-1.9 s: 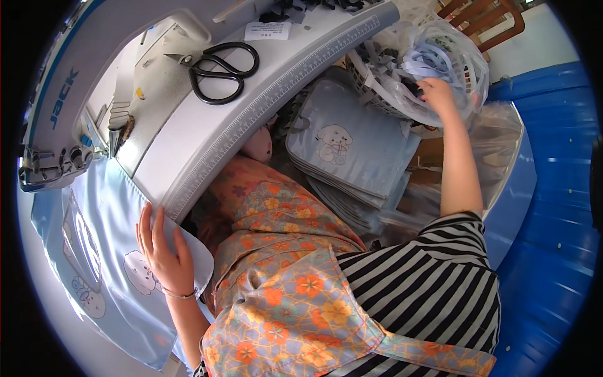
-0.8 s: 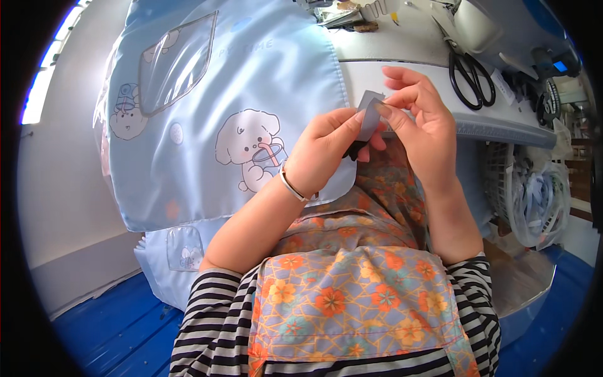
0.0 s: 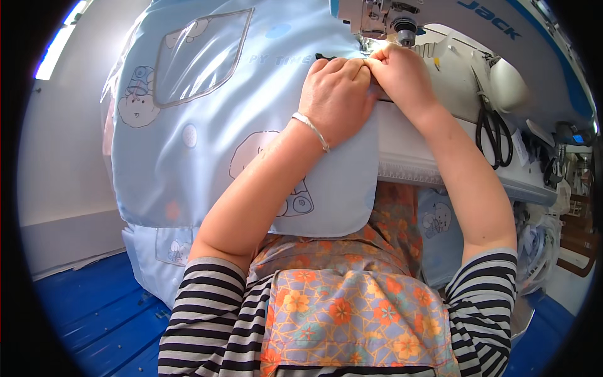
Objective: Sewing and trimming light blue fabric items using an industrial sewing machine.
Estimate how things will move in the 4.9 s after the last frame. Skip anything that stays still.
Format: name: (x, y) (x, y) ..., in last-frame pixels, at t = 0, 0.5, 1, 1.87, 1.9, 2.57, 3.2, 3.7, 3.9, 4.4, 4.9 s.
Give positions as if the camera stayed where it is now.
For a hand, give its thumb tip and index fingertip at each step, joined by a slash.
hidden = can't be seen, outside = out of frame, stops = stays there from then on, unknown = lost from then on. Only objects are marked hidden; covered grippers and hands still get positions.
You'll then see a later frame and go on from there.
light blue printed fabric cover with clear plastic panel: (245, 113) (245, 111) (251, 106) (258, 101) (258, 101) (242, 111) (250, 110) (244, 98) (242, 99) (228, 95) (222, 91)
short grey strap with black buckle: (341, 59) (335, 58) (334, 52) (330, 50) (330, 49) (333, 49) (333, 49) (333, 49) (333, 49) hidden hidden
small white care label: (519, 147) (519, 147) (518, 145) (517, 141) (517, 142) (362, 78) (358, 66) (340, 47) (340, 47) hidden hidden
left hand: (374, 95)/(368, 72) (358, 99)/(360, 70) (354, 92)/(362, 69) (356, 91)/(352, 59) (356, 91)/(352, 58) (343, 93)/(356, 78) (356, 96)/(360, 79) (339, 135)/(346, 108) (262, 199)/(282, 167) (199, 160)/(217, 139) (217, 154)/(233, 131)
right hand: (373, 62)/(377, 65) (379, 75)/(365, 63) (418, 46)/(413, 44) (523, 151)/(523, 150) (524, 151)/(524, 149) (375, 91)/(364, 81) (381, 88)/(367, 73) (378, 97)/(360, 79) (379, 99)/(362, 81) (370, 108)/(355, 93) (360, 108)/(350, 85)

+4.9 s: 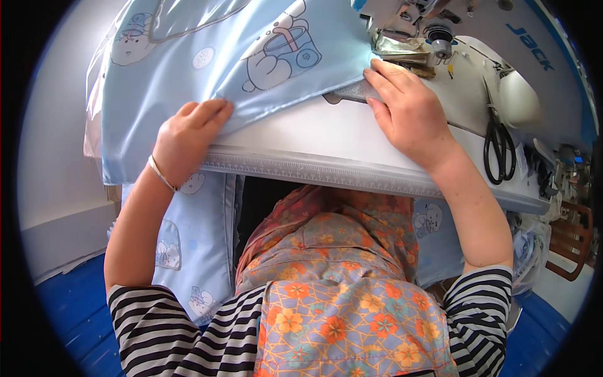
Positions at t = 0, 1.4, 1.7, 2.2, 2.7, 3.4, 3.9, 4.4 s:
light blue printed fabric cover with clear plastic panel: (226, 57) (255, 63) (250, 55) (199, 133) (211, 115) (221, 63) (213, 62) (211, 105)
left hand: (207, 130)/(229, 106) (189, 16)/(174, 28) (111, 33)/(121, 26) (50, 223)/(51, 201) (66, 214)/(66, 195) (71, 180)/(77, 161) (62, 142)/(67, 128) (60, 203)/(62, 178)
right hand: (376, 99)/(369, 73) (278, 201)/(255, 190) (319, 200)/(292, 189) (346, 261)/(327, 258) (359, 210)/(345, 205) (385, 130)/(366, 111) (368, 94)/(355, 60) (356, 219)/(348, 211)

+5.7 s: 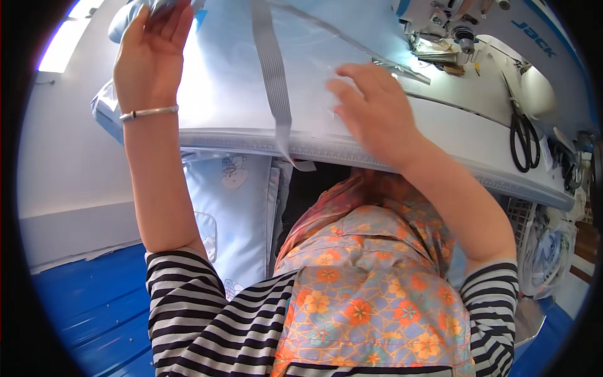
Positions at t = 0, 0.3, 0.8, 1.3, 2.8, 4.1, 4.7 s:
light blue printed fabric cover with clear plastic panel: (264, 47) (262, 59) (276, 60) (262, 79) (280, 75) (258, 101) (259, 105)
left hand: (142, 15)/(157, 5) outside outside (388, 94)/(400, 77) (406, 86)/(411, 61) (145, 168)/(143, 177) (128, 194)/(132, 190)
right hand: (344, 108)/(333, 83) (329, 165)/(331, 134) (360, 118)/(306, 96) (340, 177)/(322, 189) (388, 190)/(378, 197) (367, 241)/(371, 241) (355, 242)/(351, 244)

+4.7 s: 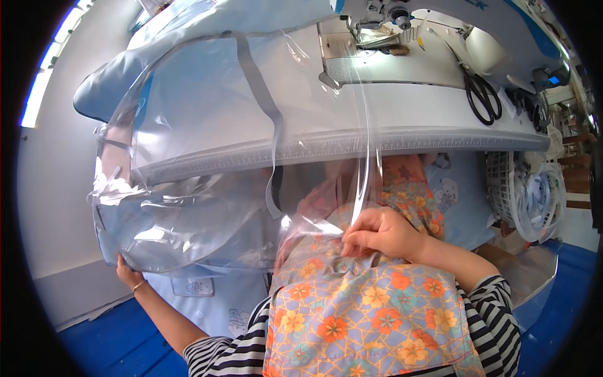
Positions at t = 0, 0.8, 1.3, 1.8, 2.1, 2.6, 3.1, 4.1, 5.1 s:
light blue printed fabric cover with clear plastic panel: (221, 132) (208, 139) (205, 124) (203, 118) (198, 120) (194, 137) (207, 128) (220, 121) (218, 111)
left hand: (117, 250)/(120, 246) (82, 244)/(86, 237) (54, 224)/(54, 209) (42, 203)/(45, 189) (37, 198)/(42, 185) (40, 147)/(44, 142) (350, 145)/(367, 110) (350, 73)/(352, 57) (356, 74)/(344, 46)
right hand: (348, 237)/(345, 240) (349, 213)/(341, 216) (357, 204)/(347, 203) (358, 199)/(347, 195) (363, 197)/(350, 189) (360, 212)/(339, 192) (336, 215)/(321, 205) (370, 172)/(355, 151) (431, 58)/(430, 47)

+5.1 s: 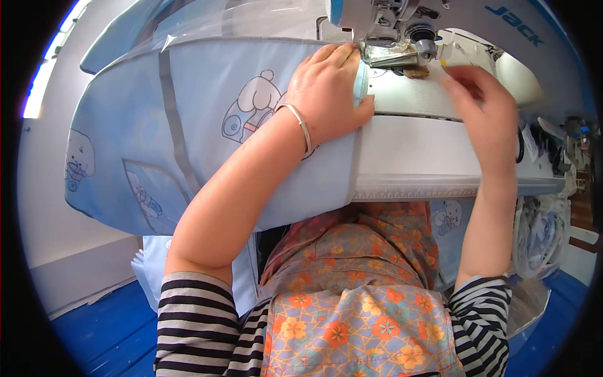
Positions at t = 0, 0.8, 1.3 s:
light blue printed fabric cover with clear plastic panel: (207, 123) (200, 133) (196, 126)
black-handled scissors: (516, 137) (417, 150) (369, 97)
left hand: (364, 91)/(355, 56) (334, 61)/(338, 37) (335, 69)/(336, 52)
right hand: (455, 85)/(456, 70) (451, 125)/(395, 131) (386, 76)/(355, 96)

